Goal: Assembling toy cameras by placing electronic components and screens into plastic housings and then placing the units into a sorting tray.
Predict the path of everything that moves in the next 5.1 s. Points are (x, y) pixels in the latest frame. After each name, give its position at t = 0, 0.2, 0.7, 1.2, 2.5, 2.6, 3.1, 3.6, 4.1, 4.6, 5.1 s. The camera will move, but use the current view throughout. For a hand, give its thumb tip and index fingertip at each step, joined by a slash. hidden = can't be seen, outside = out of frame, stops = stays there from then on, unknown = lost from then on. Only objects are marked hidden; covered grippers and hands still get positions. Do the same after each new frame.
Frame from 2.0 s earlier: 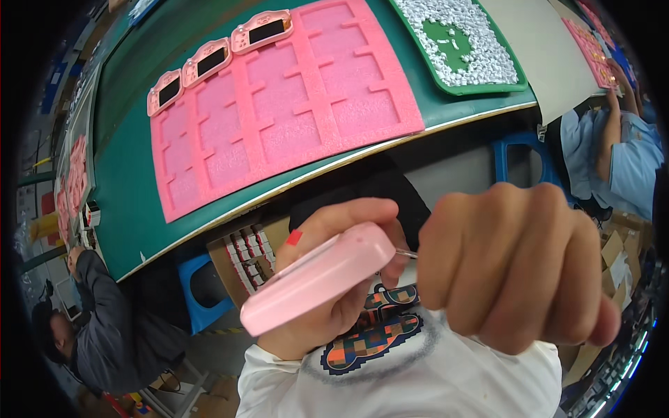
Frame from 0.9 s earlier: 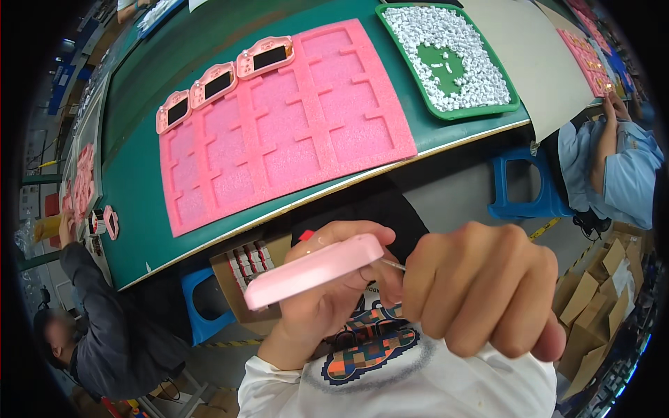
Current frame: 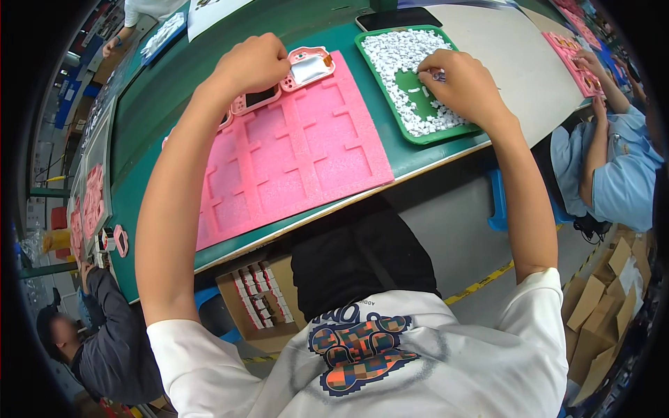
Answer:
pink toy camera housing: (120, 240) (120, 240) (120, 240) (117, 244) (243, 194) (246, 193) (251, 214) (279, 271) (316, 305) (325, 321) (332, 311)
small purple screwdriver: (439, 75) (439, 79) (435, 78) (461, 66) (354, 191) (353, 194) (374, 235) (408, 174) (390, 298) (399, 316) (413, 310)
left hand: (274, 70)/(272, 76) (279, 70)/(278, 75) (284, 69)/(281, 67) (123, 227)/(108, 234) (244, 216)/(242, 221) (250, 217)/(244, 221) (270, 253)/(248, 231) (330, 281)/(304, 219) (344, 291)/(357, 259) (357, 313)/(375, 283) (370, 306)/(391, 277)
right hand: (431, 76)/(429, 73) (434, 81)/(430, 77) (431, 81)/(429, 75) (435, 67)/(434, 66) (307, 178)/(293, 172) (312, 177)/(297, 173) (333, 202)/(316, 200) (327, 255)/(312, 255) (545, 415)/(499, 356) outside/(508, 376) (542, 400)/(526, 351)

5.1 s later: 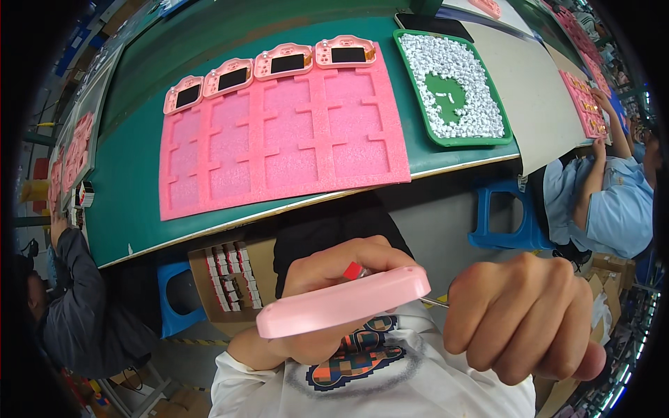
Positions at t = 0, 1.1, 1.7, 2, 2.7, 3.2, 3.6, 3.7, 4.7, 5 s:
pink toy camera housing: (343, 302) (179, 138) (182, 138) stops
pink toy camera housing: hidden hidden hidden hidden (92, 214) (94, 201) (145, 179) (173, 183) (256, 219) (248, 242)
small purple screwdriver: (442, 305) (474, 105) (471, 105) (468, 106) (480, 103) (369, 126) (374, 126) (375, 124) (389, 235) (397, 268)
left hand: (390, 300)/(413, 270) (165, 129)/(166, 130) (182, 162)/(184, 156) (169, 166)/(168, 154) (140, 197)/(128, 188) (104, 206)/(103, 205) (164, 198)/(159, 188) (197, 200)/(197, 187) (274, 236)/(271, 221) (281, 270)/(269, 231)
right hand: (580, 374)/(538, 348) (462, 107)/(461, 99) (463, 106)/(457, 98) (463, 107)/(457, 97) (470, 105)/(467, 99) (361, 130)/(352, 125) (358, 128)/(352, 125) (360, 126)/(354, 124) (358, 205)/(340, 209) (351, 221)/(331, 227)

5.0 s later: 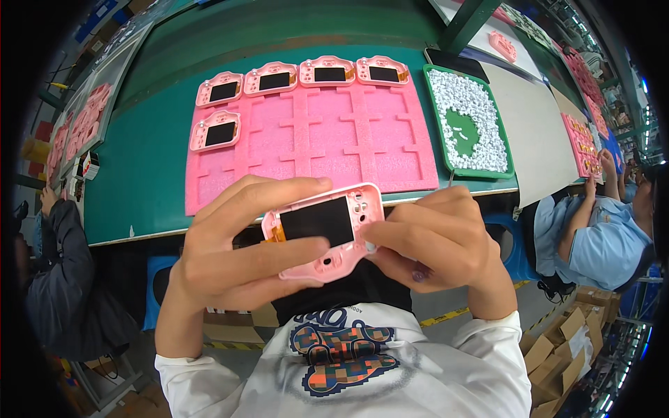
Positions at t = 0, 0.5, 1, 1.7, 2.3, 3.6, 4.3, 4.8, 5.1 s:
pink toy camera housing: (322, 230) (319, 267) (339, 297) (338, 306) (278, 127) (274, 120) (268, 124) stops
small purple screwdriver: (420, 273) (408, 304) (416, 287) (423, 303) (482, 150) (477, 141) (400, 164) (370, 167) (369, 170)
left hand: (313, 267)/(319, 228) (376, 291)/(380, 225) (381, 296)/(396, 261) (389, 307)/(404, 278) (242, 134)/(245, 133) (247, 113)/(246, 102) (147, 158)/(134, 146) (154, 172)/(146, 169) (156, 173)/(148, 171)
right hand: (381, 229)/(367, 232) (386, 267)/(373, 267) (401, 363)/(409, 357) (551, 379)/(505, 351) (472, 144)/(470, 136) (459, 138)/(457, 134) (371, 158)/(370, 152) (352, 168)/(349, 163) (354, 168)/(350, 165)

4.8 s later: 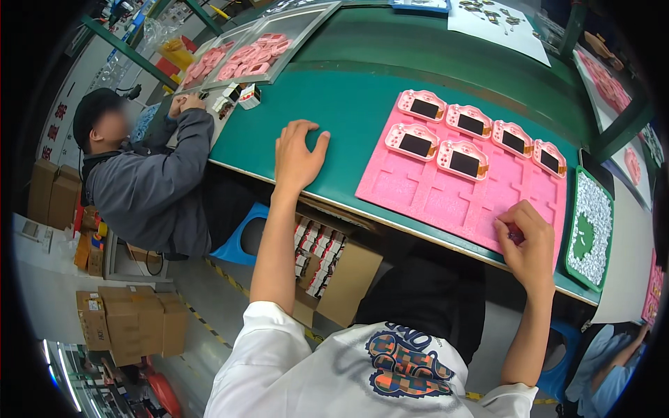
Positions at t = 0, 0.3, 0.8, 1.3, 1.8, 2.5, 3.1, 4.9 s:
pink toy camera housing: hidden hidden hidden (243, 126) (243, 126) (248, 114) (465, 213) (461, 306)
small purple screwdriver: (516, 236) (514, 238) (501, 229) (502, 230) (515, 239) (510, 237) (510, 232) (531, 349)
left hand: (323, 139)/(314, 131) (324, 140)/(316, 134) (315, 138)/(309, 132) (312, 139)/(306, 133) (258, 133)/(237, 127) (254, 122)/(247, 126) (445, 233)/(451, 228) (482, 319)/(502, 302)
right hand: (502, 230)/(503, 225) (504, 231)/(503, 227) (500, 226)/(497, 222) (495, 226)/(493, 220) (503, 225)/(501, 218) (499, 226)/(497, 222) (514, 230)/(511, 219) (564, 392)/(542, 400)

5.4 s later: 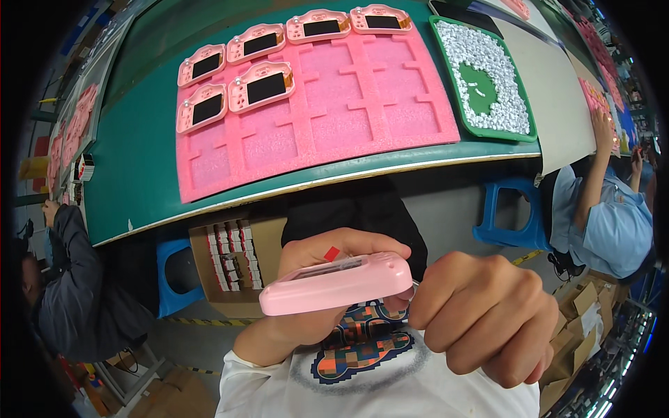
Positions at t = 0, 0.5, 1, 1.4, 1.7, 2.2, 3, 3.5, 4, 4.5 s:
pink toy camera housing: (336, 283) (343, 272) (350, 255) (327, 74) (339, 62) (335, 70) stops
small purple screwdriver: (417, 283) (424, 280) (496, 151) (512, 107) (498, 96) (491, 77) (491, 76) (494, 81) (494, 75) (492, 60)
left hand: (378, 277)/(400, 250) (382, 274)/(413, 245) (357, 250)/(381, 222) (285, 87)/(284, 85) (304, 55)/(287, 65) (306, 55)/(292, 62) (198, 107)/(198, 89) (137, 164)/(140, 153) (155, 174)/(153, 165) (324, 324)/(319, 310)
right hand: (508, 374)/(499, 346) (511, 376)/(505, 347) (570, 348)/(538, 320) (497, 105)/(498, 97) (491, 97)/(486, 87) (491, 78)/(487, 72) (486, 77)/(481, 70) (484, 78)/(477, 68) (481, 76)/(479, 71) (477, 67)/(479, 65)

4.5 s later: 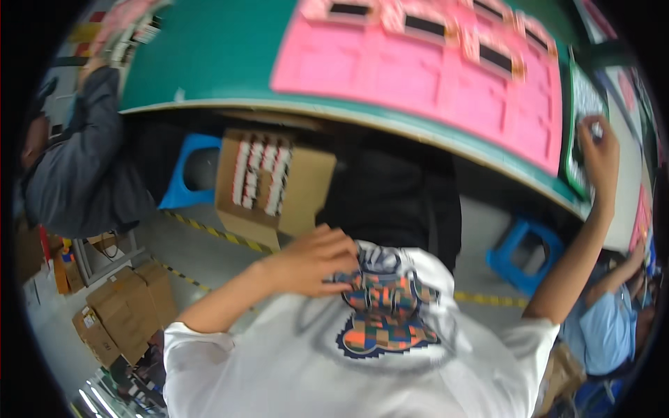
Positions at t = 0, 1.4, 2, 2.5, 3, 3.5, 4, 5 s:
pink toy camera housing: hidden (171, 30) (171, 30) (171, 30) (182, 25) (184, 17) (508, 159) (477, 211)
small purple screwdriver: (596, 131) (602, 155) (601, 157) (585, 154) (531, 144) (544, 143) (563, 249) (552, 296)
small white plastic peg: hidden hidden hidden hidden hidden hidden (534, 190) (486, 231)
left hand: (348, 280)/(351, 265) (337, 272)/(341, 266) (349, 258)/(357, 253) (197, 92)/(186, 76) (188, 31)/(183, 33) (203, 50)/(190, 40) (451, 195)/(470, 194) (480, 244)/(507, 202)
right hand: (583, 128)/(584, 126) (586, 144)/(588, 140) (588, 149)/(589, 147) (572, 146)/(572, 137) (517, 135)/(523, 134) (534, 139)/(527, 126) (531, 204)/(544, 200) (548, 285)/(538, 268)

